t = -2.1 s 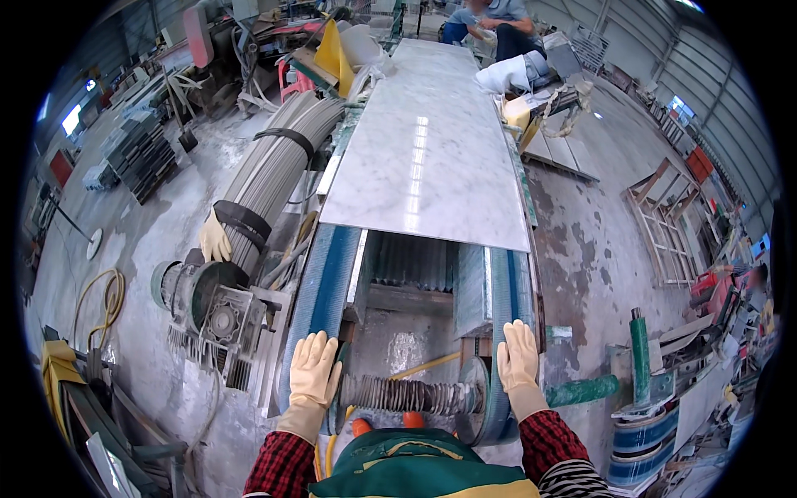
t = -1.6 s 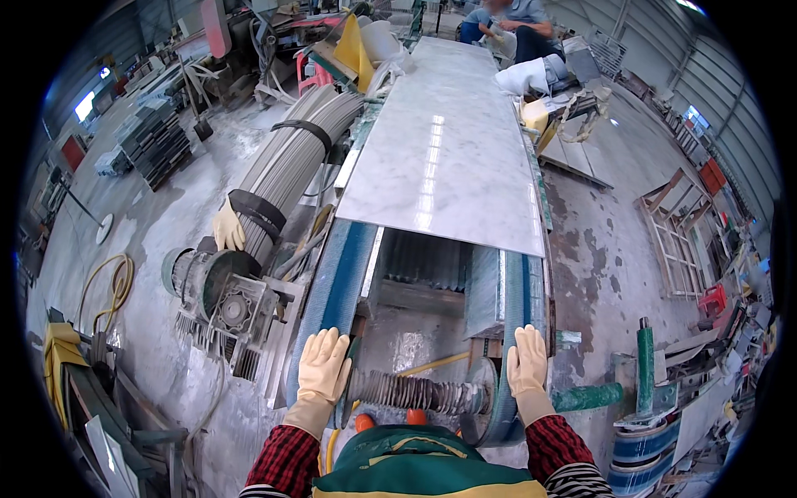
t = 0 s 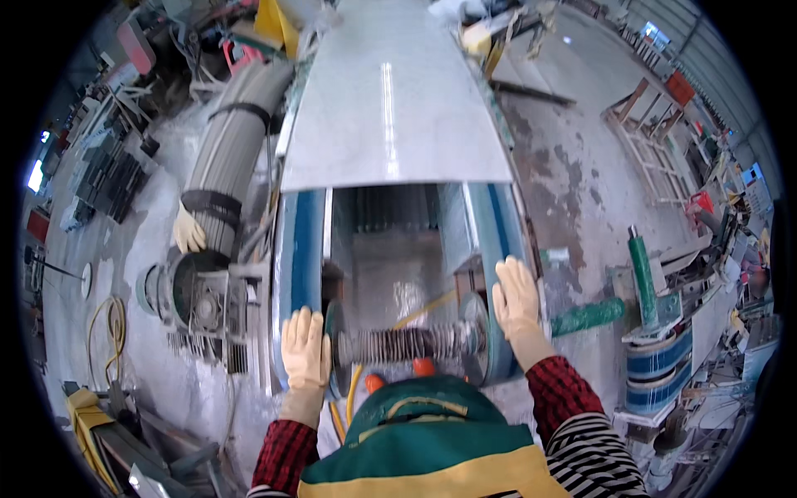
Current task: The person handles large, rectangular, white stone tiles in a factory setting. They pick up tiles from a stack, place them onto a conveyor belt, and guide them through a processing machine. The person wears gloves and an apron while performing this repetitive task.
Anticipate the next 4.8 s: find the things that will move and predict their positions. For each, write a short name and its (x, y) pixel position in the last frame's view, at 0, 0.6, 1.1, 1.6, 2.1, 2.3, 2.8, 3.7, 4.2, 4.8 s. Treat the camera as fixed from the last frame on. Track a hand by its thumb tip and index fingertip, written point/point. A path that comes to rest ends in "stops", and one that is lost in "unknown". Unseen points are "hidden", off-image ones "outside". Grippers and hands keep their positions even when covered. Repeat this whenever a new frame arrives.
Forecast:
left hand: (325, 337)/(318, 315) (324, 342)/(319, 318) (325, 345)/(318, 321) (327, 349)/(318, 323) (330, 353)/(318, 327) (332, 354)/(319, 328) (331, 355)/(320, 331) (332, 360)/(320, 336) (331, 362)/(320, 339) (323, 298)/(324, 280)
right hand: (501, 285)/(503, 267) (502, 289)/(505, 269) (502, 291)/(505, 273) (503, 294)/(506, 276) (504, 296)/(507, 277) (504, 298)/(507, 279) (506, 299)/(507, 281) (506, 304)/(507, 286) (506, 307)/(508, 291) (506, 310)/(509, 294)

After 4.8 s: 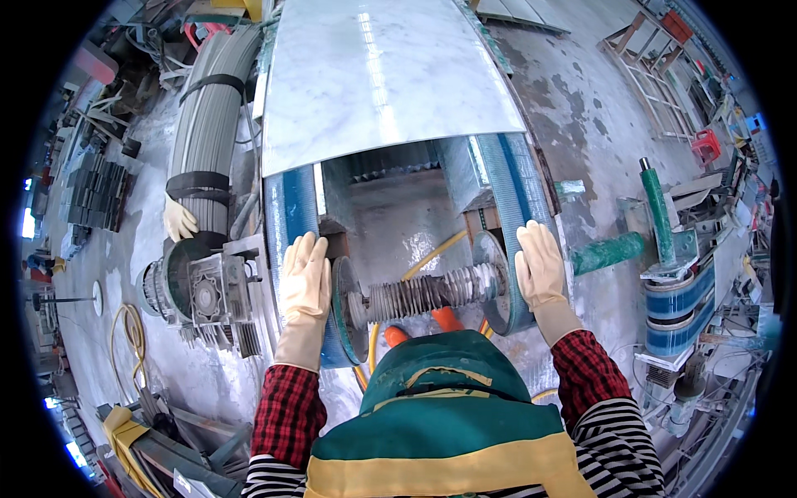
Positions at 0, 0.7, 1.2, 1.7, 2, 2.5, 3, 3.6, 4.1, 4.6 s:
left hand: (324, 260)/(322, 240) (321, 265)/(317, 242) (323, 269)/(319, 245) (322, 272)/(319, 249) (323, 273)/(319, 251) (325, 278)/(321, 256) unknown
right hand: (524, 250)/(526, 232) (526, 257)/(526, 235) (527, 259)/(527, 239) (527, 261)/(527, 243) (526, 264)/(527, 244) (527, 269)/(528, 252) (527, 272)/(530, 255) (527, 275)/(530, 257) (528, 279)/(532, 262) (529, 283)/(535, 264)

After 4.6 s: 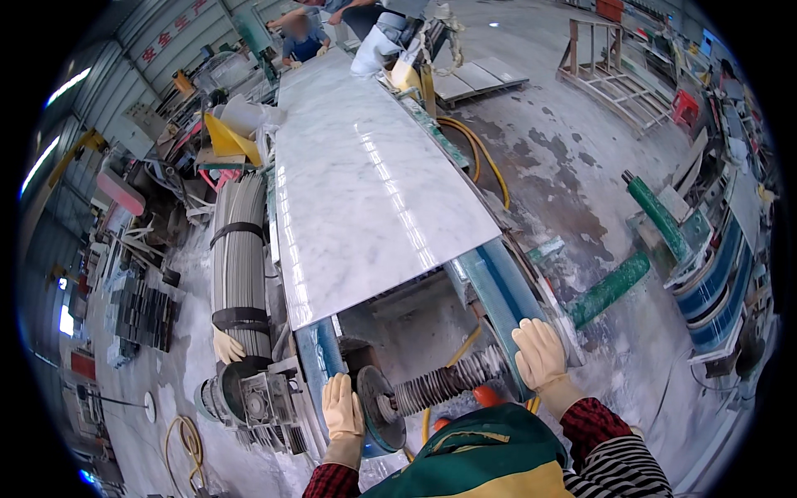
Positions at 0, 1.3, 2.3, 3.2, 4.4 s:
white marble tile: (380, 232) (380, 232) (388, 208) (386, 203) (382, 217)
left hand: (356, 394)/(347, 377) (374, 366)/(348, 343) (348, 272)/(367, 242) (335, 272)/(353, 241) (363, 402)/(354, 388)
right hand: (523, 351)/(522, 334) (514, 336)/(518, 330) (507, 329)/(508, 317) (507, 335)/(509, 324) (440, 214)/(434, 218)

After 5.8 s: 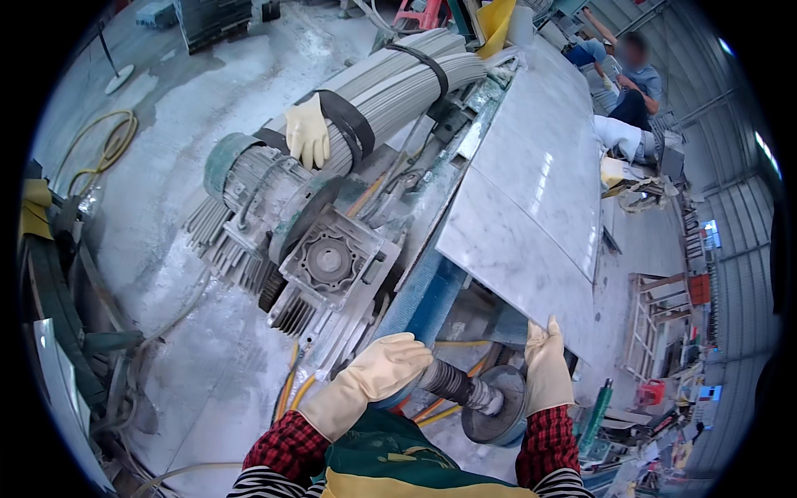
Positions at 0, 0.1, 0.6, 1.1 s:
white marble tile: (513, 255) (505, 269) (459, 390) (515, 397)
left hand: (418, 369)/(427, 358) (409, 370)/(419, 358) (477, 344)/(482, 320) (511, 347)/(490, 318)
right hand: (554, 316)/(545, 312) (538, 330)/(529, 325) (450, 438)/(436, 440) (460, 438)/(440, 429)

